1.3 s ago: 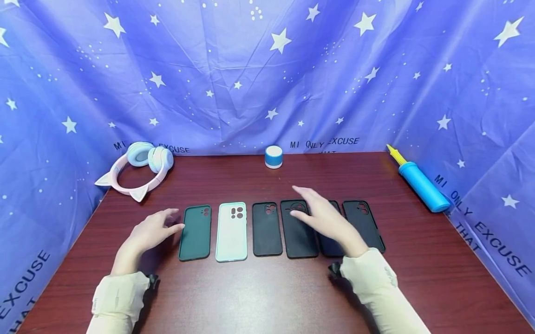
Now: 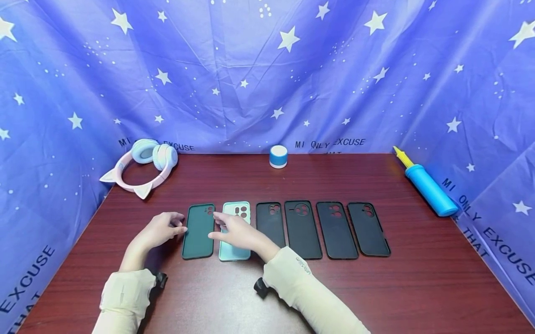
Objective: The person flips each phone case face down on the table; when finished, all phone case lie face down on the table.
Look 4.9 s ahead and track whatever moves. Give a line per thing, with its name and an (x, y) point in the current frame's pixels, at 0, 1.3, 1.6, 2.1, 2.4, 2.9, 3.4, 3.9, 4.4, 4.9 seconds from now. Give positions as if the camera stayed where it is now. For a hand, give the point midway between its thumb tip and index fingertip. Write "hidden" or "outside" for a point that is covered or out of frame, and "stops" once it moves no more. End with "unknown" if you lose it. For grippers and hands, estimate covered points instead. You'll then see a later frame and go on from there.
left hand: (187, 226) (185, 225) (185, 225) (187, 220) (189, 217) (193, 214) (195, 214) (199, 221) (191, 227) (187, 227)
right hand: (213, 224) (205, 230) (200, 233) (196, 232) (196, 231) (196, 228) (197, 227) (199, 226) (207, 226) (209, 231)

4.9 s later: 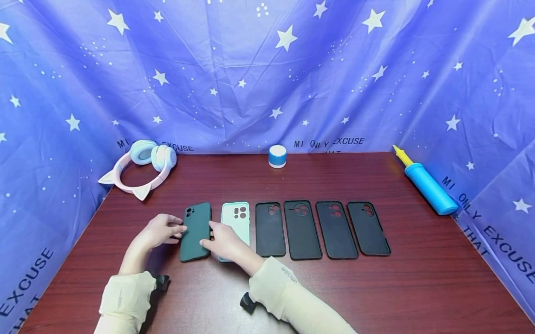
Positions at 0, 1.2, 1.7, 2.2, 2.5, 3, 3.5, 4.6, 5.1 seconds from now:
left hand: (186, 228) (220, 219) (225, 221) (225, 221) (225, 222) (224, 220) (223, 217) (232, 210) (234, 209)
right hand: (208, 232) (249, 217) (248, 221) (247, 221) (247, 221) (246, 221) (241, 225) (234, 224) (234, 224)

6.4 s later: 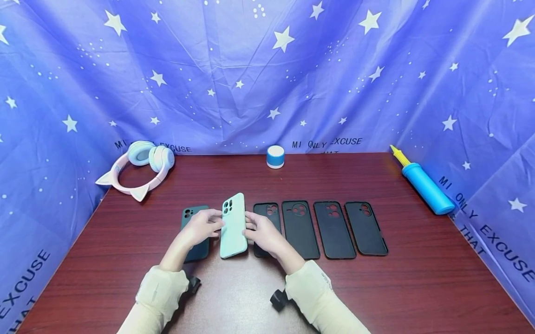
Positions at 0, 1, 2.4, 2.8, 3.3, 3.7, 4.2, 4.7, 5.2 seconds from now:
left hand: (226, 220) (224, 221) (256, 216) (261, 219) (259, 220) (258, 216) (259, 211) (259, 210) (264, 213)
right hand: (245, 222) (242, 228) (280, 215) (280, 214) (276, 217) (275, 217) (271, 218) (269, 216) (267, 215)

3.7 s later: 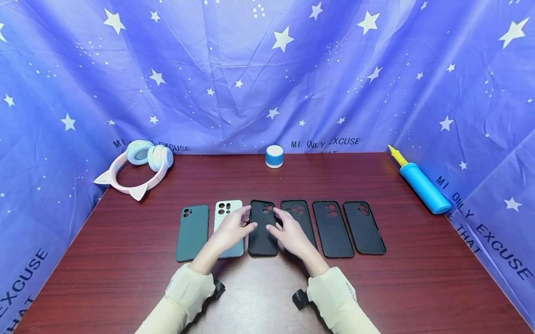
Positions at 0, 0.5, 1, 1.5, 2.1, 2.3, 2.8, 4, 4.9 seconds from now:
left hand: (257, 215) (258, 211) (258, 209) (263, 212) (262, 220) (261, 221) (257, 219) (269, 212) (289, 212)
right hand: (274, 217) (270, 217) (268, 216) (266, 214) (268, 213) (270, 212) (275, 217) (283, 211) (314, 207)

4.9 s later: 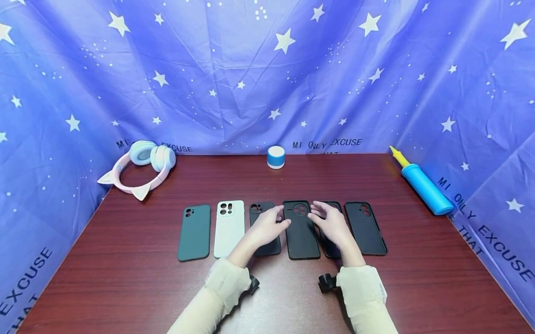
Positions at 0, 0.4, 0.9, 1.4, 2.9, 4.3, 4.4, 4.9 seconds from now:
right hand: (316, 208) (315, 210) (314, 210) (313, 211) (302, 205) (313, 208) stops

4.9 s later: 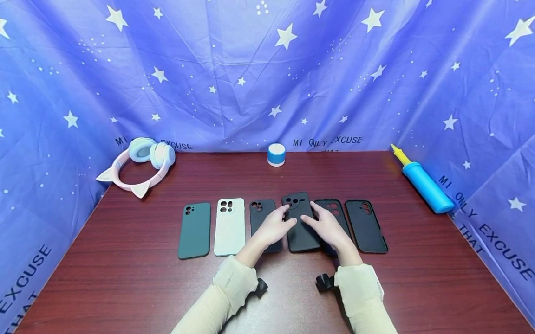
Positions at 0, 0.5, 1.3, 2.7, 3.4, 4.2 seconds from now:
left hand: (297, 212) (296, 211) (305, 200) (331, 215) (327, 209) (324, 209)
right hand: (311, 208) (310, 209) (330, 202) (346, 210) (344, 209) (339, 210)

